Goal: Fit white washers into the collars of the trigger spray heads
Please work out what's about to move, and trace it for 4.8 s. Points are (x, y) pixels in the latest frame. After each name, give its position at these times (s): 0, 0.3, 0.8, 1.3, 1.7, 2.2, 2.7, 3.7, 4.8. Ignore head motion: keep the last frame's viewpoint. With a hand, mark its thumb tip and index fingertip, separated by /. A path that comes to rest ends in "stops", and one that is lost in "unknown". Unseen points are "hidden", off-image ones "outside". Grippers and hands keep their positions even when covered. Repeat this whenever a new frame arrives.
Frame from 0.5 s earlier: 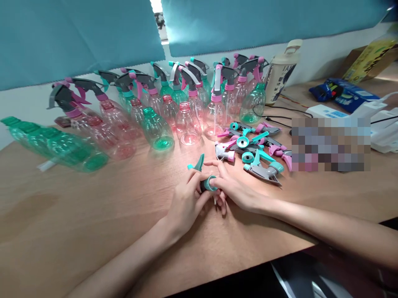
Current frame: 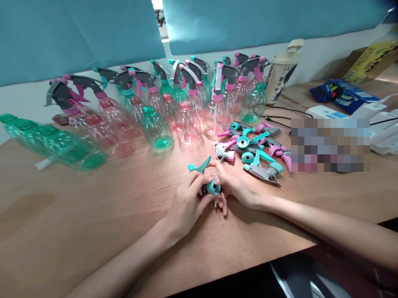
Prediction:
teal and gray trigger spray head: (205, 180) (204, 179) (204, 179) (203, 178) (203, 176) (203, 177) (202, 175) (203, 173) (204, 171)
right hand: (210, 175)/(199, 169) (210, 170)/(199, 169) (211, 185)/(201, 177) (208, 176)/(198, 172) (209, 179)/(199, 171) (209, 180)/(198, 172) (207, 175)/(195, 170) (207, 179)/(196, 167) (211, 178)/(198, 165)

